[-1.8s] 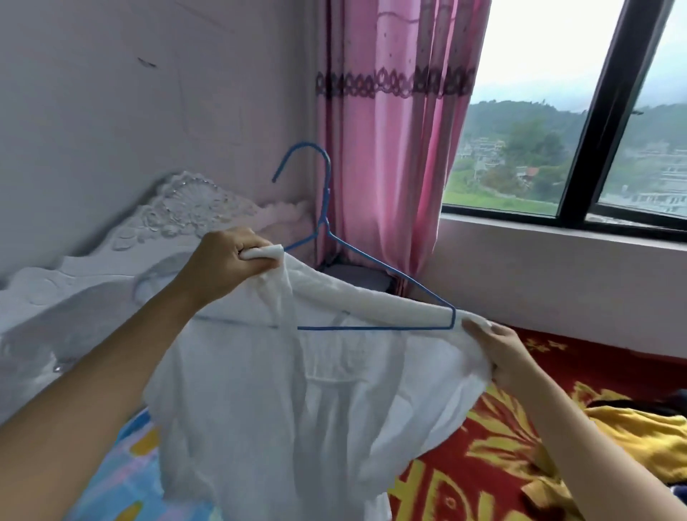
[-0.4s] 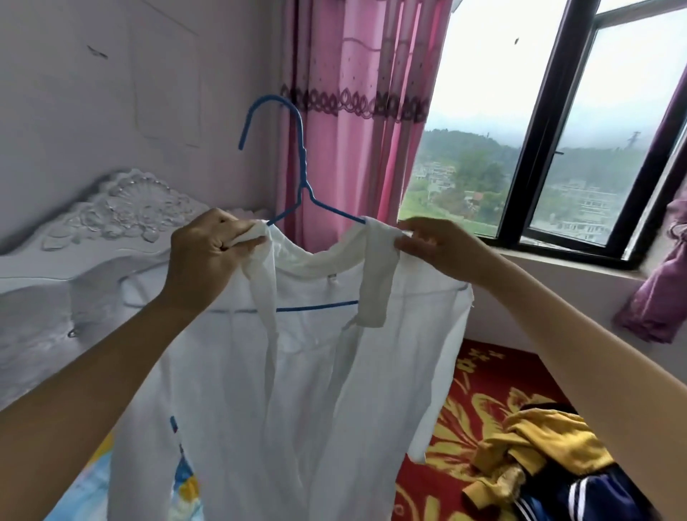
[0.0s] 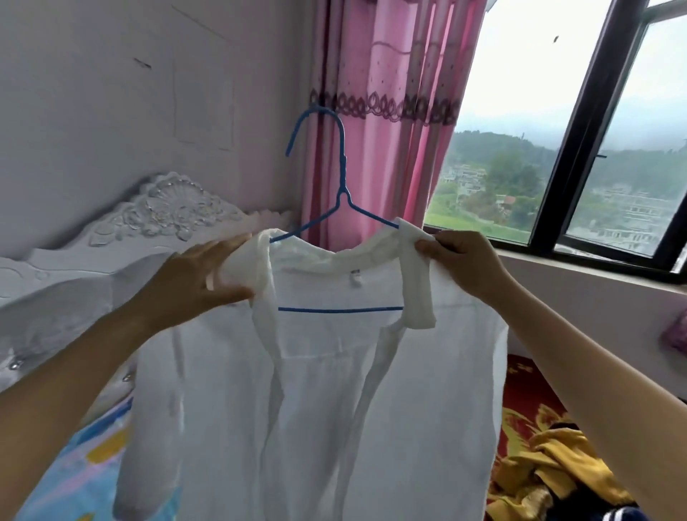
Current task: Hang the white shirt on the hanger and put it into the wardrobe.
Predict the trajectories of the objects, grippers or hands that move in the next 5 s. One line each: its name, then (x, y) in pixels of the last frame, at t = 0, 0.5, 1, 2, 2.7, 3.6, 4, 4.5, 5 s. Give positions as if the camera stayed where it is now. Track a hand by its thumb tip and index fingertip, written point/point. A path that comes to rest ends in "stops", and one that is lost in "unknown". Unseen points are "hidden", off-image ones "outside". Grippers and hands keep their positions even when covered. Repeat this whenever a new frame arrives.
white shirt: (327, 387) (277, 468) hidden hidden hidden hidden hidden hidden hidden
blue wire hanger: (341, 231) (259, 284) outside hidden hidden hidden hidden hidden hidden
left hand: (267, 291)/(251, 233) (107, 339)/(122, 304) unknown
right hand: (415, 241)/(446, 263) (340, 286)/(370, 312) outside unknown

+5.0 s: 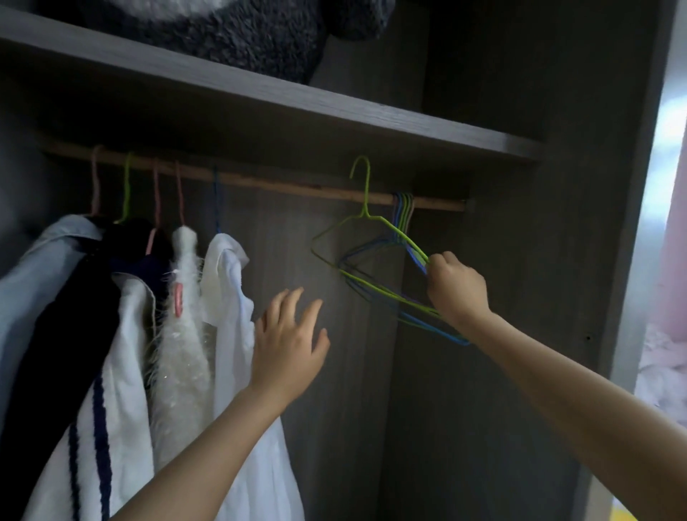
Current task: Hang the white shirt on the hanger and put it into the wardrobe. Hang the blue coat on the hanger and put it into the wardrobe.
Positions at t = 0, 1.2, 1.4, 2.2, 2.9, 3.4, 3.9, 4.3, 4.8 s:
green wire hanger: (376, 249) hidden hidden outside outside stops
left hand: (315, 343)/(312, 312) outside outside outside outside unknown

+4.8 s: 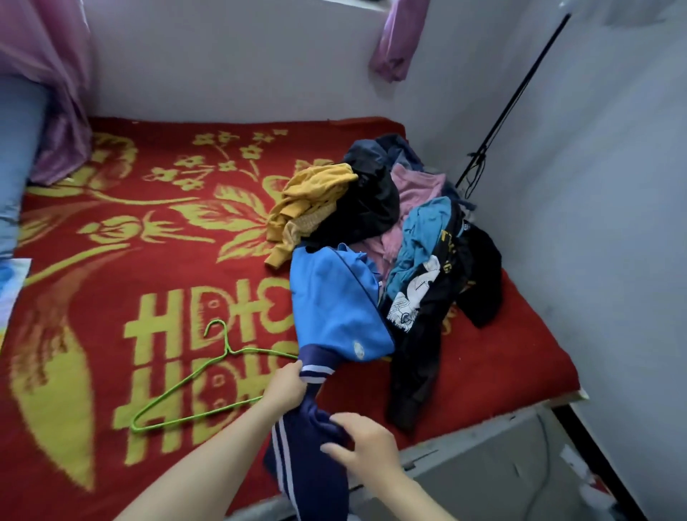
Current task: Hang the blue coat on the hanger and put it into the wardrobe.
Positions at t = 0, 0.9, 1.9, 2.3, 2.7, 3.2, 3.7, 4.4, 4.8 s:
blue jacket with striped navy sleeves: (327, 344) (232, 349) (227, 224) (284, 324) (264, 352) (263, 343) (267, 337) (19, 151) (89, 312)
left hand: (299, 379)/(306, 378) (25, 270)/outside (189, 217)/(181, 189) (172, 223)/(187, 211) (176, 239)/(183, 244) (122, 268)/(126, 288) (95, 318)/(109, 323) outside outside
right hand: (318, 455)/(326, 421) (238, 282)/(262, 276) outside (372, 239)/(383, 243) (272, 343)/(258, 302) (323, 243)/(319, 245) (319, 247)/(324, 241) (164, 44)/(164, 43) (187, 311)/(201, 307)

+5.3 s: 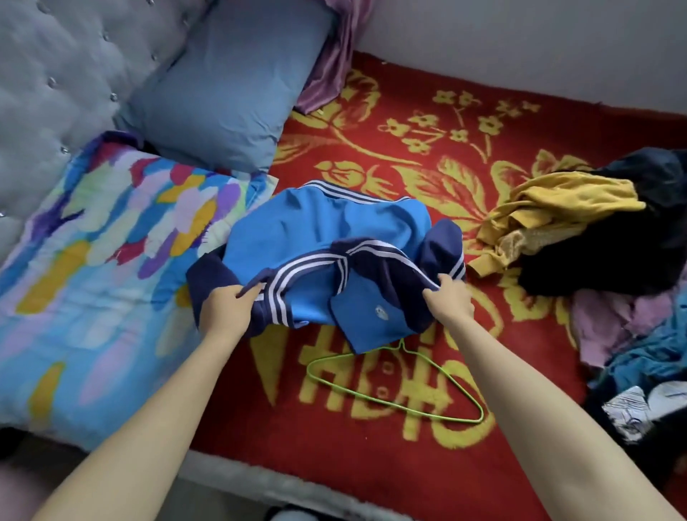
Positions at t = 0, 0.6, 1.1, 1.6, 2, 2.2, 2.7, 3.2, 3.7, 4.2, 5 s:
green wire hanger: (397, 378) (382, 391) (393, 399) (472, 389) (515, 378) (517, 364) (616, 320) outside outside (657, 372) hidden
blue jacket with striped navy sleeves: (327, 258) (337, 280) (338, 287) (379, 333) (354, 395) (357, 399) (344, 320) (402, 295) (345, 353) (356, 429) (315, 311)
left hand: (257, 284)/(243, 309) (269, 372)/(259, 402) (274, 363)/(277, 378) (282, 294)/(281, 269) (291, 305)/(282, 246) (353, 287)/(350, 252) (306, 257)/(173, 93) outside outside (421, 178)/(305, 198) unknown
right hand: (430, 290)/(439, 278) (410, 379)/(418, 364) (443, 434)/(433, 436) (484, 366)/(507, 388) (537, 300)/(587, 368) (510, 272)/(566, 350) (612, 181)/(626, 247) outside outside (574, 150)/(600, 275) (388, 293)/(411, 243)

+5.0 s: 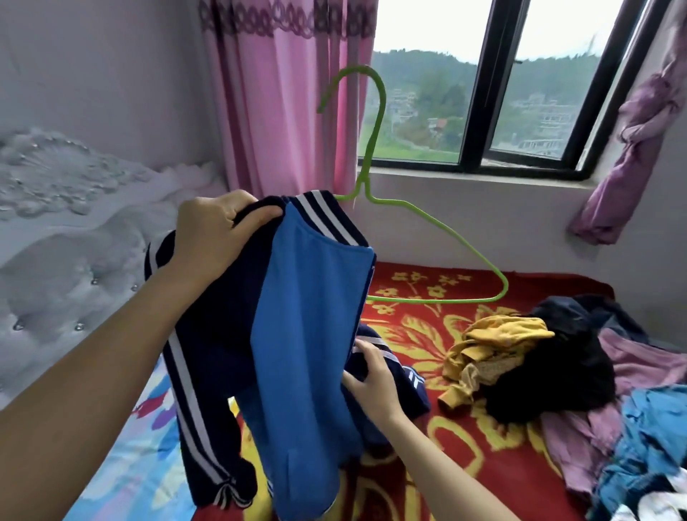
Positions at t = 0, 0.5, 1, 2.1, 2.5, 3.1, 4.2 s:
green wire hanger: (370, 231) (316, 230) (281, 203) (297, 208) (317, 215) (328, 207) (107, 302)
blue jacket with striped navy sleeves: (290, 354) (278, 364) (294, 358) (290, 345) (299, 336) (337, 340) (169, 456)
left hand: (276, 202)/(265, 206) (220, 210)/(212, 214) (183, 198)/(176, 204) (209, 199)/(191, 225) (198, 184)/(197, 224) (261, 227)/(262, 217) outside
right hand: (337, 371)/(348, 343) (393, 330)/(395, 324) (425, 336)/(426, 267) (360, 282)/(356, 241) (398, 236)/(410, 252) (425, 203)/(454, 217) (213, 280)/(230, 294)

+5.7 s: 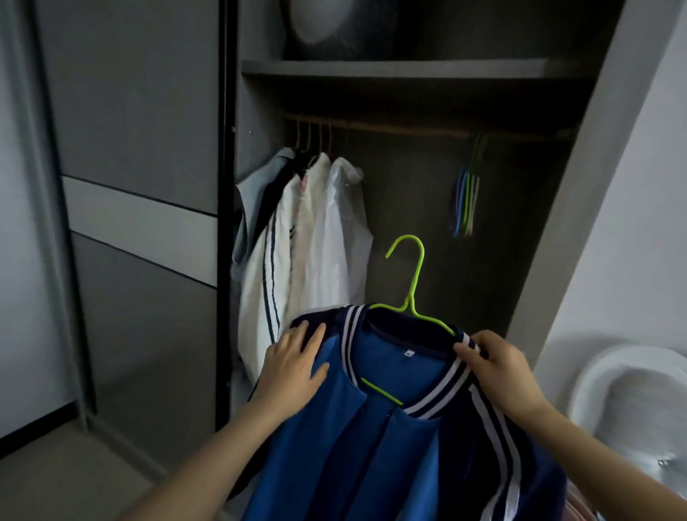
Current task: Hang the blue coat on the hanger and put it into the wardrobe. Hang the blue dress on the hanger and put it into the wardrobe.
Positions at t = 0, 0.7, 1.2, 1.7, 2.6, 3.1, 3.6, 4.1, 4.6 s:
green wire hanger: (406, 328) (402, 225) (391, 169) (377, 146) (361, 155) (361, 155) (361, 155) (361, 155) hidden
blue jacket with striped navy sleeves: (392, 435) (397, 278) (372, 233) (359, 218) (341, 241) (341, 241) (341, 241) (341, 241) hidden
purple wire hanger: hidden (456, 190) (456, 190) (456, 190) (450, 187) (452, 191) (449, 181) (428, 189) (540, 410)
left hand: (328, 355)/(320, 313) (330, 217)/(324, 192) (318, 180)/(314, 160) (308, 183)/(310, 162) (306, 189)/(307, 169) (300, 190)/(302, 172) (296, 190)/(300, 176) (300, 189)/(300, 170) (426, 372)/(460, 326)
right hand: (455, 344)/(462, 359) (408, 241)/(408, 247) (387, 182)/(388, 185) (375, 152)/(377, 157) (440, 190)/(453, 178) (447, 196)/(460, 195) (439, 192)/(440, 201) (432, 203)/(430, 218) (663, 520)/(613, 492)

